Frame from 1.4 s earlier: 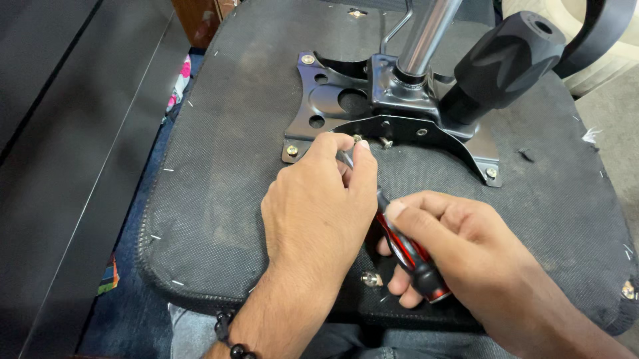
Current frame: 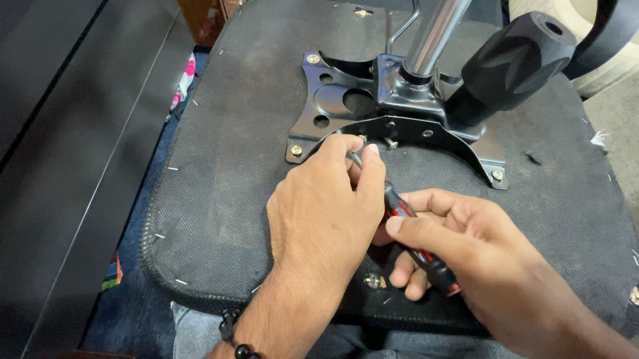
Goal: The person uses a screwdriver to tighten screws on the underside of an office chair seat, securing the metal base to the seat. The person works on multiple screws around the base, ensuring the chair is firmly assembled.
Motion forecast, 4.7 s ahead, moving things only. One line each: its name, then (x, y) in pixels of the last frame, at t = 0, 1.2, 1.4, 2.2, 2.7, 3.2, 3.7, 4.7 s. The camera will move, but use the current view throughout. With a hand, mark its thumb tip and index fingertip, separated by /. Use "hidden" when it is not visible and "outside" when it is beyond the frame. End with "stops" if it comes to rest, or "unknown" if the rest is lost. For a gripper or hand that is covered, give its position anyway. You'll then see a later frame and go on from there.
right hand: (402, 225)/(393, 226) (396, 212)/(394, 241) (393, 211)/(386, 245) (382, 223)/(402, 244) (405, 203)/(394, 251) (400, 221)/(399, 242) (399, 215)/(393, 232) (410, 215)/(391, 228)

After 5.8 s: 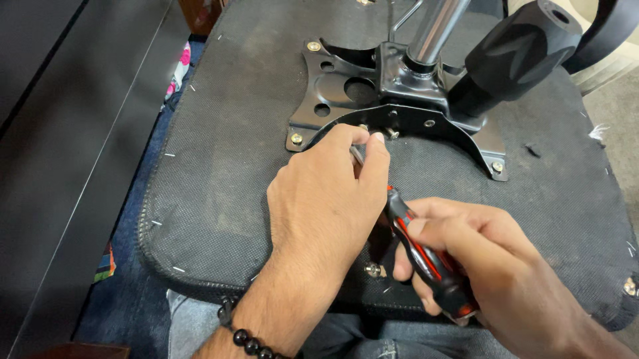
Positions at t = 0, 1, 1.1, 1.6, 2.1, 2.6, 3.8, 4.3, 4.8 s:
red and black screwdriver: (404, 221) (394, 220) (395, 220) (405, 220) (404, 215) (396, 216) (396, 209) (399, 209) (400, 214)
left hand: (378, 140)/(363, 143) (385, 149)/(373, 150) (383, 152)/(372, 151) (407, 153)/(366, 140) (398, 152)/(370, 146) (378, 149)/(351, 151) (384, 149)/(358, 150) (386, 148)/(366, 161) (390, 144)/(370, 166)
right hand: (422, 226)/(412, 250) (392, 232)/(401, 246) (395, 232)/(400, 249) (419, 222)/(396, 244) (397, 224)/(414, 257) (411, 215)/(390, 241) (407, 224)/(398, 215) (418, 223)/(398, 219) (387, 243)/(380, 221)

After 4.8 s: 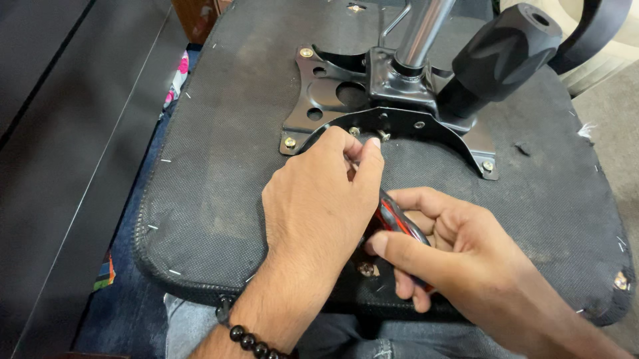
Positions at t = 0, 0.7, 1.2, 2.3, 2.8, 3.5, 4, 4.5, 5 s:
red and black screwdriver: (389, 211) (389, 201) (432, 224) (420, 209) (419, 214) (439, 230) (431, 230) stops
small metal screw: (354, 131) (354, 131) (354, 131) hidden (355, 143) (355, 146) (354, 147) (359, 145) (347, 139)
left hand: (377, 143)/(359, 165) (298, 104)/(321, 148) (380, 159)/(373, 161) (370, 157)/(359, 148) (369, 156)/(348, 144) (351, 150)/(347, 125) (358, 155)/(354, 143) (354, 144)/(352, 137) (345, 143)/(347, 134)
right hand: (377, 241)/(371, 219) (425, 243)/(391, 211) (442, 272)/(443, 232) (438, 252)/(431, 218) (440, 256)/(431, 221) (481, 266)/(451, 232) (468, 269)/(447, 235) (457, 266)/(439, 234) (457, 263)/(441, 231)

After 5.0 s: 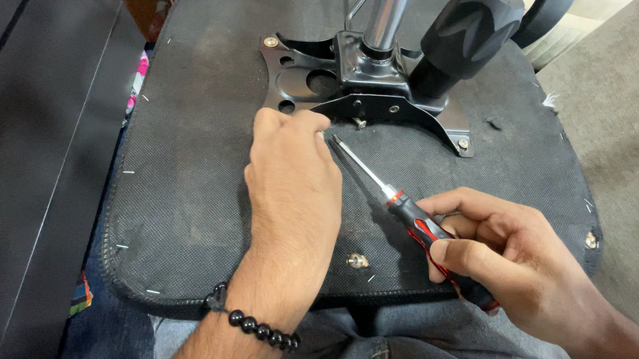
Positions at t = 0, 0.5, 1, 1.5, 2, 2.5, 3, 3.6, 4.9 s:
red and black screwdriver: (409, 214) (395, 211) (382, 200) (381, 199) (378, 199) (376, 196) (379, 196) (373, 194) (364, 205)
small metal screw: (320, 129) (307, 124) (305, 124) stops
left hand: (318, 133)/(320, 124) (304, 127)/(298, 117) (296, 127)/(294, 116) (299, 120)/(298, 111) (296, 121)/(296, 116) (297, 116)/(293, 115) (294, 126)/(294, 119) stops
right hand: (438, 245)/(421, 214) (424, 247)/(408, 219) (415, 231)/(398, 208) (402, 231)/(397, 204) (396, 218)/(401, 235) (391, 208)/(388, 233) (386, 203)/(390, 226) (392, 206)/(385, 222) (364, 223)/(383, 227)

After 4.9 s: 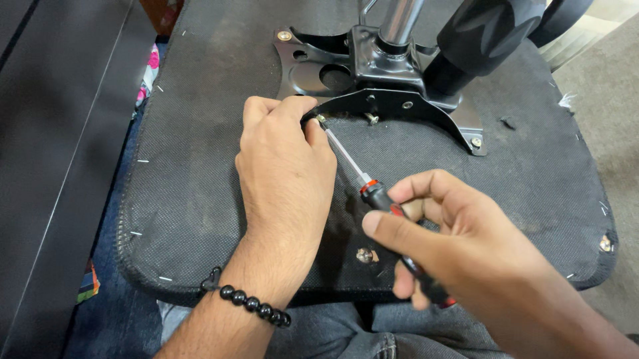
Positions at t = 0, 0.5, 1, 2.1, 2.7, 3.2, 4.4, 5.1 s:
red and black screwdriver: (379, 201) (386, 193) (390, 193) (408, 175) (394, 189) (393, 189) (388, 194) (383, 198)
left hand: (312, 120)/(308, 109) (340, 125)/(319, 135) (346, 127)/(317, 127) (341, 127)/(313, 121) (342, 126)/(314, 120) (342, 127)/(316, 121) (344, 127)/(323, 129) (328, 126)/(304, 126)
right hand: (379, 219)/(398, 223) (409, 197)/(398, 220) (409, 198)/(399, 224) (453, 170)/(402, 189) (406, 195)/(399, 216) (410, 182)/(385, 222) (393, 196)/(384, 228) (385, 210)/(386, 238)

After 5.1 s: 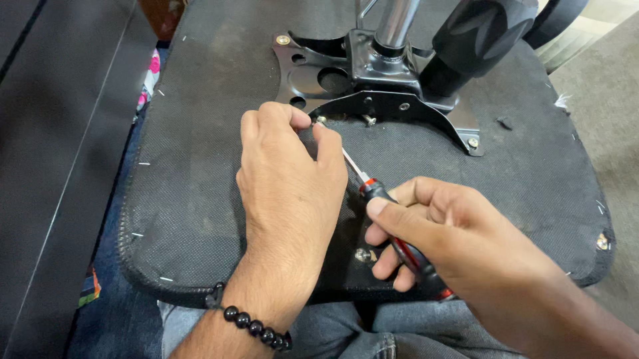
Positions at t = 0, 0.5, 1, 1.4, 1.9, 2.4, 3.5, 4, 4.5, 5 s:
red and black screwdriver: (379, 199) (390, 181) (383, 198) (376, 190) (388, 188) (381, 198) (391, 185) (386, 188) stops
left hand: (324, 129)/(301, 130) (353, 132)/(335, 131) (359, 140)/(338, 137) (362, 141)/(340, 149) (362, 134)/(338, 132) (359, 126)/(338, 177) (360, 119)/(344, 175) (359, 127)/(339, 181) (365, 140)/(341, 181) (360, 133)/(346, 186)
right hand: (381, 212)/(383, 240) (419, 175)/(389, 197) (373, 230)/(407, 220) (384, 202)/(397, 238) (414, 165)/(398, 202) (393, 199)/(381, 230) (414, 174)/(388, 202) (411, 171)/(387, 211) (394, 211)/(389, 208) (409, 183)/(387, 211)

